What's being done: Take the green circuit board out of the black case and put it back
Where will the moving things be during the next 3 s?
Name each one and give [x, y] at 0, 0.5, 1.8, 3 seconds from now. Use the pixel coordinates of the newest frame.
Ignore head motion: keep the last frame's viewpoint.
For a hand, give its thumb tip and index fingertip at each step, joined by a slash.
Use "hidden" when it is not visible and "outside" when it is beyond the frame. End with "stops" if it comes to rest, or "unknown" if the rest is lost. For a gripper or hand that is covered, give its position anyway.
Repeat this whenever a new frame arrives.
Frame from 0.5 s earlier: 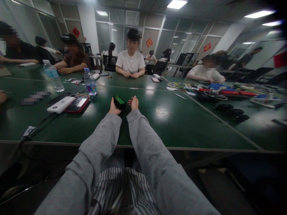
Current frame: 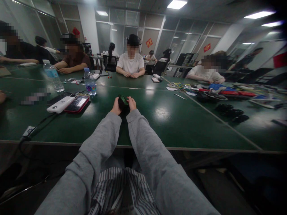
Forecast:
black plastic case: [123, 104] hidden [130, 99] [126, 94]
green circuit board: [123, 100] hidden hidden [130, 102]

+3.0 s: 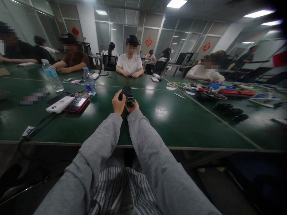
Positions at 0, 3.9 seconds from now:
black plastic case: [125, 93] [118, 102]
green circuit board: [130, 102] [118, 98]
left hand: [123, 95]/[123, 90] [114, 96]/[119, 97]
right hand: [134, 100]/[130, 99] [127, 92]/[123, 94]

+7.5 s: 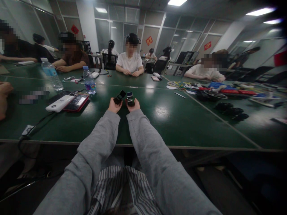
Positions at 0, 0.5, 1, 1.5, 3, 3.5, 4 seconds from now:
black plastic case: [120, 97] [121, 98] [122, 98] [124, 101] [126, 101] [132, 99] [132, 99]
left hand: [115, 97]/[118, 97] [117, 98]/[118, 99] [118, 98]/[119, 99] [124, 99]/[125, 98] [128, 99]/[127, 98] [133, 102]/[130, 96] [134, 105]/[131, 96]
right hand: [135, 98]/[131, 97] [135, 99]/[131, 97] [136, 98]/[132, 97] [137, 97]/[133, 95] [129, 97]/[129, 97] [134, 99]/[133, 98] [136, 99]/[133, 97]

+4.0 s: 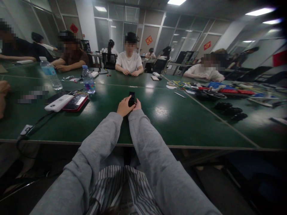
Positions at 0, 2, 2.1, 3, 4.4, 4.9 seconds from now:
black plastic case: [132, 99] [130, 94] [130, 94] [124, 94] [124, 99] [123, 97]
left hand: [134, 105]/[131, 96] [133, 101]/[131, 91] [133, 100]/[130, 91] [127, 99]/[124, 91] [126, 104]/[123, 97] [124, 100]/[121, 95]

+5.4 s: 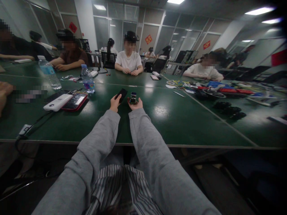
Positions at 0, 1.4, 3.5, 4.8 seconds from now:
black plastic case: [121, 96] [123, 95] [121, 99] [129, 98]
green circuit board: [133, 99] [129, 98] [121, 97] [129, 97]
left hand: [121, 94]/[120, 94] [124, 94]/[121, 93] [118, 93]/[121, 96] [129, 98]/[127, 99]
right hand: [139, 98]/[134, 97] [135, 94]/[129, 94] [125, 90]/[123, 92] [128, 96]/[130, 94]

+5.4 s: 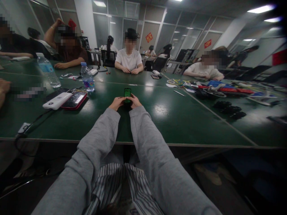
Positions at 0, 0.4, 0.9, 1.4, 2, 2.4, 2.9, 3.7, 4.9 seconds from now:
black plastic case: [128, 97] [128, 96] [132, 91] stops
green circuit board: [128, 96] [128, 96] [132, 91] stops
left hand: [127, 98]/[126, 98] [127, 97]/[126, 98] [130, 86]/[129, 92] [133, 91]/[131, 90] stops
right hand: [126, 97]/[129, 92] [127, 97]/[129, 92] [130, 92]/[132, 89] [132, 90]/[133, 88] [133, 90]/[134, 88] [133, 90]/[134, 88] [133, 90]/[134, 87] [132, 91]/[133, 87] [132, 92]/[132, 88]

